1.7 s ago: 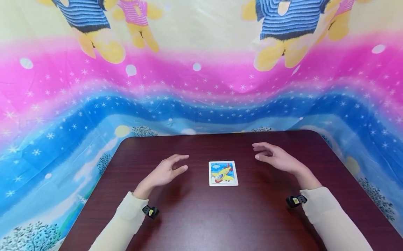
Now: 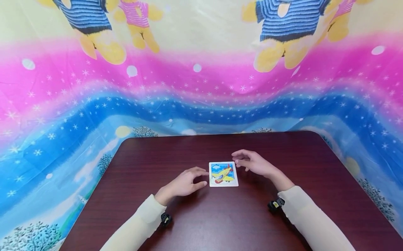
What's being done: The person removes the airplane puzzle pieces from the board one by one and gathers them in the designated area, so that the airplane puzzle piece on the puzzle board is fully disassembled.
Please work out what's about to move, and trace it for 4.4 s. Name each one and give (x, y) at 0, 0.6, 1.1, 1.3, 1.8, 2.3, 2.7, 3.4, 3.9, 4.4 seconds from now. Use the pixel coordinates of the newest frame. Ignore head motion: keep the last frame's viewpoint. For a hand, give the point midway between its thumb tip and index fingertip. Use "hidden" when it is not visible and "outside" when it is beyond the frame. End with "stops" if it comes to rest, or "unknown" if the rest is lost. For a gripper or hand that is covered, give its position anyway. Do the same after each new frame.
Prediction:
left hand: (209, 179) (213, 185) (214, 188) stops
right hand: (236, 159) (230, 161) (225, 162) (223, 162) (220, 163) stops

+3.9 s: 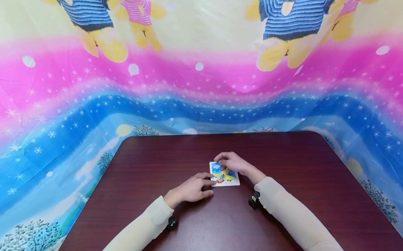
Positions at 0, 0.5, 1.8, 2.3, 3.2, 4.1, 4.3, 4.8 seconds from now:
blue puzzle piece with white cloud: (216, 167) (216, 167) (216, 166) (216, 166) (218, 166) (229, 165) (232, 165) (240, 164)
right hand: (219, 162) (219, 163) (219, 162) (219, 163) (221, 163) (233, 163) (235, 163) (244, 162)

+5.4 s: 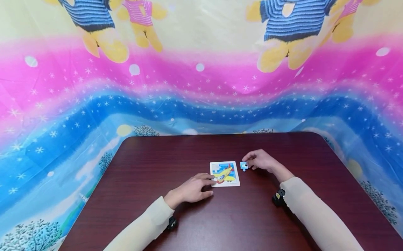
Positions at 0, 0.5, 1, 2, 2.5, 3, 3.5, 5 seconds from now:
right hand: (248, 163) (248, 162) (244, 161) (226, 164) (223, 165) (220, 167) (219, 166) (222, 163)

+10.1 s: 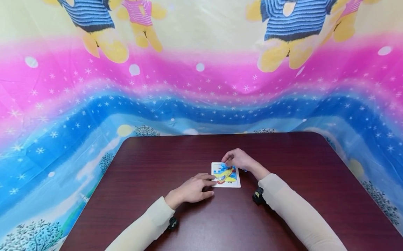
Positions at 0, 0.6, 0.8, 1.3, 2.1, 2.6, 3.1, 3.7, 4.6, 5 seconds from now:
blue sky puzzle piece: (224, 167) (224, 167) (224, 167) (224, 167) (234, 164) (244, 163) (253, 164) (257, 164) stops
right hand: (226, 164) (227, 164) (227, 164) (227, 163) (237, 160) (249, 158) (257, 159) (262, 161) (256, 160) (247, 161)

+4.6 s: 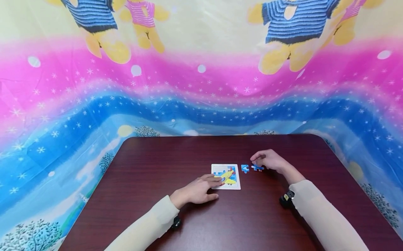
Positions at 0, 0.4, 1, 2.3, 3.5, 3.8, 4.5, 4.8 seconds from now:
right hand: (256, 162) (247, 163) (238, 166) (229, 169) stops

